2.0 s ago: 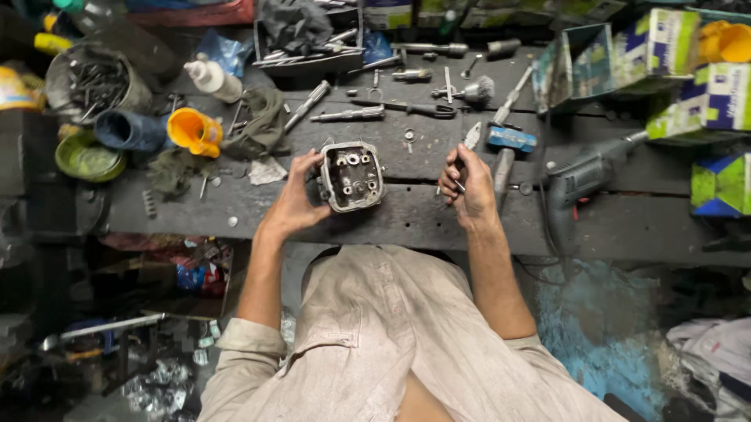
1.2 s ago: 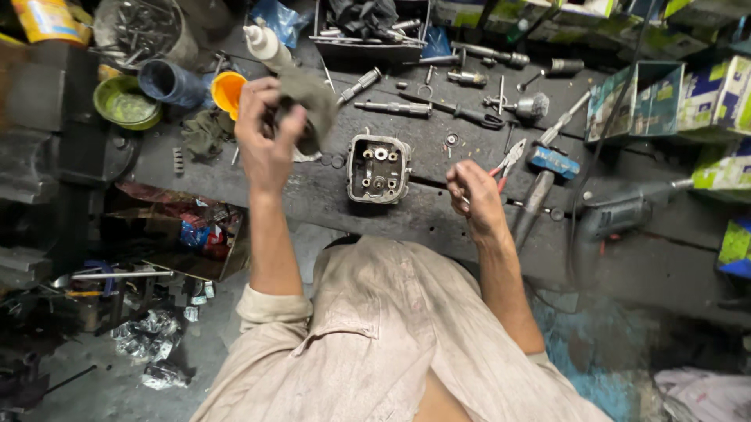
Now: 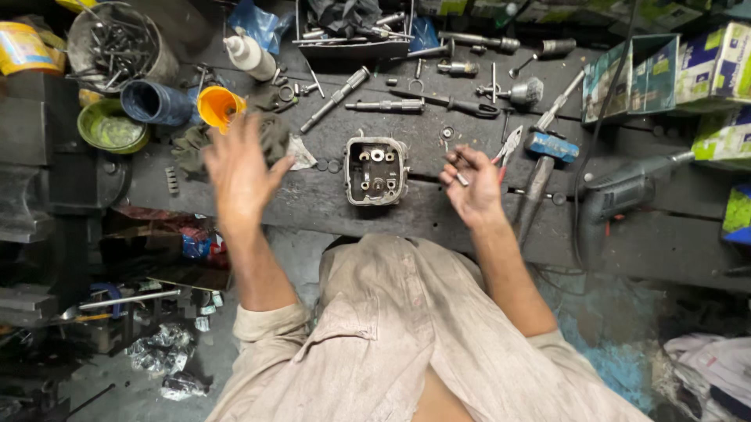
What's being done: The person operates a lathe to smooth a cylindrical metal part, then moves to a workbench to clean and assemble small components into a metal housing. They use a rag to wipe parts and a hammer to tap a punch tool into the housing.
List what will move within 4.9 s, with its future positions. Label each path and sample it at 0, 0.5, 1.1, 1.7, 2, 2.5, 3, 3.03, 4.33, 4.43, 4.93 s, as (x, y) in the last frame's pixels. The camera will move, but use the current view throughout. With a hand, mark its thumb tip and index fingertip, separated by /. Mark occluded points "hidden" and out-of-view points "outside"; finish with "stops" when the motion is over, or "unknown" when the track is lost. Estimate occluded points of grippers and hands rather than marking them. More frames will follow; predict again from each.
dark grey rag: (343, 15) (343, 15) (300, 62) (384, 99) (381, 102) (380, 108) (382, 109) (382, 110) (376, 58) stops
small metal sleeve (valve guide): (461, 179) (447, 177) (469, 174) (408, 138) (404, 134) hidden hidden hidden (475, 123) (466, 130) (372, 149)
left hand: (294, 155)/(256, 110) (361, 26)/outside (240, 83)/(259, 49) (357, 142)/(387, 128) (399, 160)/(395, 146) (399, 165)/(396, 141) (402, 161)/(400, 137) (401, 161)/(400, 136) unknown
right hand: (465, 149)/(457, 150) (458, 169)/(443, 170) (480, 168)/(475, 161) (419, 136)/(426, 122) (408, 140)/(415, 128) (419, 158)/(419, 142) (420, 152)/(426, 136) (420, 152)/(426, 137) (480, 136)/(478, 135) (468, 140)/(473, 131) (379, 151)/(380, 142)

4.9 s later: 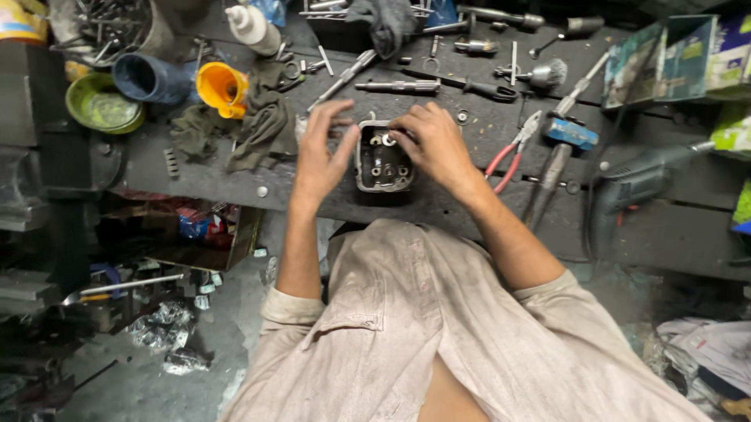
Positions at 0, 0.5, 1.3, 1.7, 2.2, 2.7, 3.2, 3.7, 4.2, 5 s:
square metal engine housing: (384, 158) (383, 160) (409, 187) stops
small metal sleeve (valve guide): (388, 136) (387, 141) (415, 171) (414, 169) (415, 170) (415, 170) (411, 170) (411, 170) (411, 170) hidden
steel punch with knurled grip: (344, 79) (344, 79) (344, 79) (344, 79) (344, 79) (344, 79) (364, 61) (340, 63) (411, 120) (427, 125)
blue-headed hammer: (559, 158) (559, 158) (559, 158) (559, 158) (559, 158) (559, 158) (559, 158) (558, 162) (557, 163) (532, 152)
left hand: (355, 129)/(349, 104) (354, 158)/(359, 131) (388, 181)/(394, 157) (412, 165)/(420, 143) (417, 153)/(419, 146) (413, 163)/(417, 150) (379, 73)/(358, 50) (346, 68)/(346, 64) (411, 119)/(428, 109) (454, 135)/(421, 146)
right hand: (393, 137)/(395, 128) (393, 144)/(395, 135) (443, 160)/(440, 146) (454, 163)/(453, 152) (448, 176)/(451, 158) (447, 166)/(449, 151) (503, 157)/(509, 145) (551, 175)/(573, 162) (538, 172)/(569, 158) (530, 144)/(510, 153)

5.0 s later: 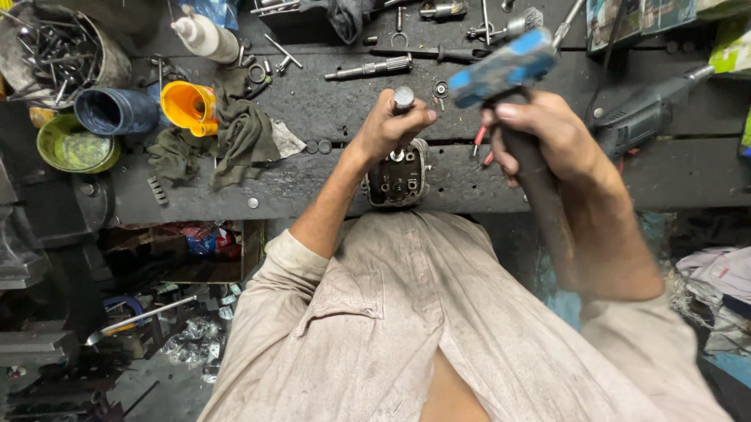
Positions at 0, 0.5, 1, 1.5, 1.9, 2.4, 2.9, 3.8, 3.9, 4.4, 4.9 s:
steel punch with knurled grip: (402, 108) (403, 113) (406, 110) (406, 105) (402, 109) (409, 107) (405, 110) (411, 118) (409, 118) (405, 120) (406, 125)
blue-headed hammer: (514, 117) (467, 101) (483, 88) (489, 87) (465, 113) (507, 61) (503, 88) (554, 79) (538, 72) (479, 111) (465, 124)
left hand: (432, 113)/(401, 130) (433, 119)/(407, 131) (433, 113)/(406, 132) (431, 113)/(404, 130) (430, 117)/(406, 128) (433, 119)/(407, 133) (429, 122)/(403, 132) (432, 131)/(404, 143) (432, 129)/(404, 142) (428, 129)/(403, 145) (425, 136)/(410, 148)
right hand: (511, 110)/(492, 122) (436, 96)/(431, 103) (451, 82)/(446, 82) (462, 81)/(446, 81) (439, 105)/(436, 110) (488, 61)/(459, 48) (484, 83)/(472, 85) (536, 45)/(496, 28) (543, 27)/(503, 13) (457, 113)/(443, 105) (437, 111)/(447, 119)

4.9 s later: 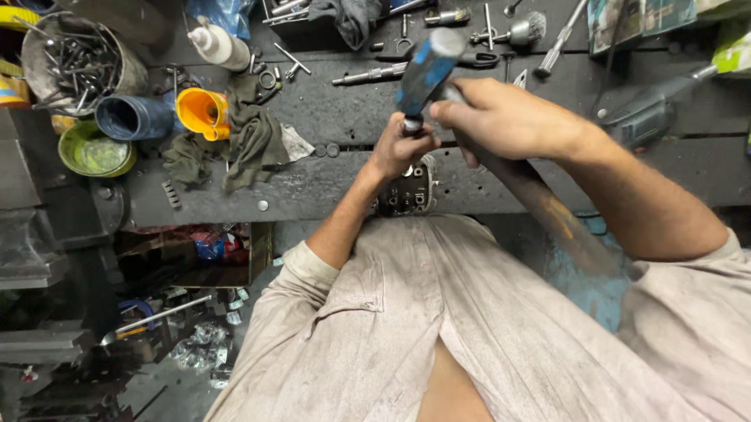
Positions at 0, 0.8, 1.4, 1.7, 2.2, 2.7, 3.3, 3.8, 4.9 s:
steel punch with knurled grip: (412, 127) (414, 129) (417, 126) (418, 135) (420, 133) (420, 134) (414, 140) (420, 136) (417, 141)
blue-headed hammer: (469, 123) (476, 126) (524, 72) (483, 133) (515, 83) (559, 93) (474, 143) (513, 86) (505, 105)
left hand: (431, 137)/(416, 149) (436, 141)/(413, 149) (434, 143)/(409, 148) (439, 148)/(423, 156) stops
right hand: (442, 111)/(453, 120) (444, 118)/(446, 127) (516, 78)/(504, 81) (450, 128)/(443, 131) (501, 86)/(488, 80) (531, 108)/(512, 92) (450, 129)/(445, 139) (489, 106)/(482, 98) (495, 108)/(483, 103)

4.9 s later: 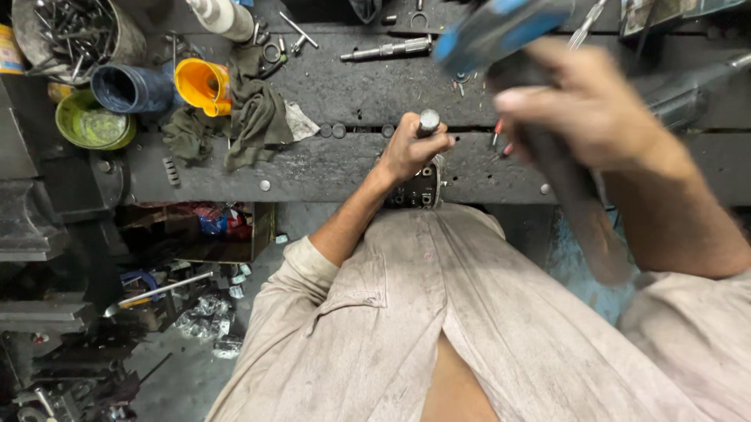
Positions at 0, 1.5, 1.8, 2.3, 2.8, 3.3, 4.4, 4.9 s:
square metal engine housing: (414, 186) (414, 186) (413, 176) (441, 167) (442, 163) (448, 169) (442, 180) (442, 180)
steel punch with knurled grip: (427, 125) (358, 177) (357, 184) (391, 180) (394, 117) (445, 105) (453, 104) (454, 102)
blue-headed hammer: (528, 94) (564, 127) (564, 127) (564, 127) (564, 127) (564, 127) (570, 120) (652, 36)
left hand: (450, 138)/(425, 148) (372, 170)/(362, 171) (372, 184)/(365, 184) (407, 183)/(401, 178) (426, 105)/(414, 134) (474, 95)/(452, 123) (481, 114)/(444, 128) (484, 114)/(457, 124)
right hand: (516, 96)/(502, 89) (508, 138)/(515, 129) (442, 165)/(447, 158) (465, 145)/(468, 136) (463, 149)/(470, 135) (463, 148)/(471, 136) (570, 111)/(558, 118) (600, 25)/outside

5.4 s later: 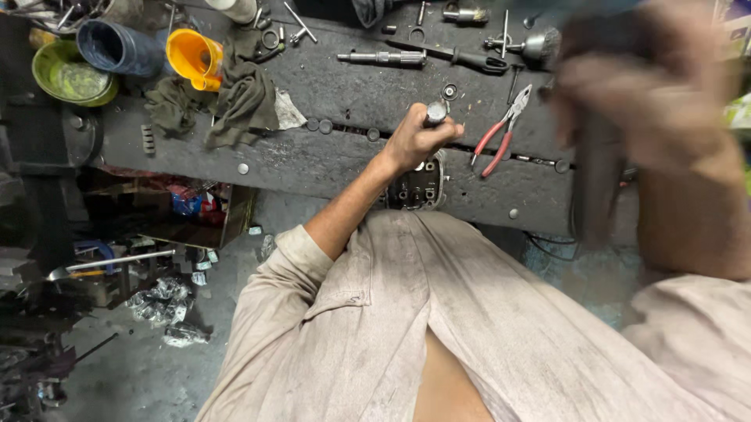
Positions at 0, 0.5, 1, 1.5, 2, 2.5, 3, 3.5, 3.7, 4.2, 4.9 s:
steel punch with knurled grip: (434, 116) (435, 125) (439, 124) (439, 125) (438, 132) (440, 127) (442, 134) stops
blue-headed hammer: (604, 82) (509, 123) (689, 47) (603, 82) (502, 135) (523, 116) (546, 96) (507, 148) (518, 140) (584, 107) (645, 122)
left hand: (461, 132)/(436, 137) (458, 139)/(437, 146) (463, 131)/(434, 144) (464, 140)/(440, 145) (459, 145)/(437, 148) (457, 145)/(435, 151) (461, 152)/(438, 155) stops
right hand: (546, 84)/(533, 44) (477, 128)/(473, 125) (568, 45)/(565, 27) (559, 90)/(550, 98) (469, 122)/(468, 121) (646, 25)/outside (536, 103)/(531, 106) (488, 143)/(502, 156) (502, 145)/(503, 157) (516, 127)/(520, 115) (566, 114)/(562, 104)

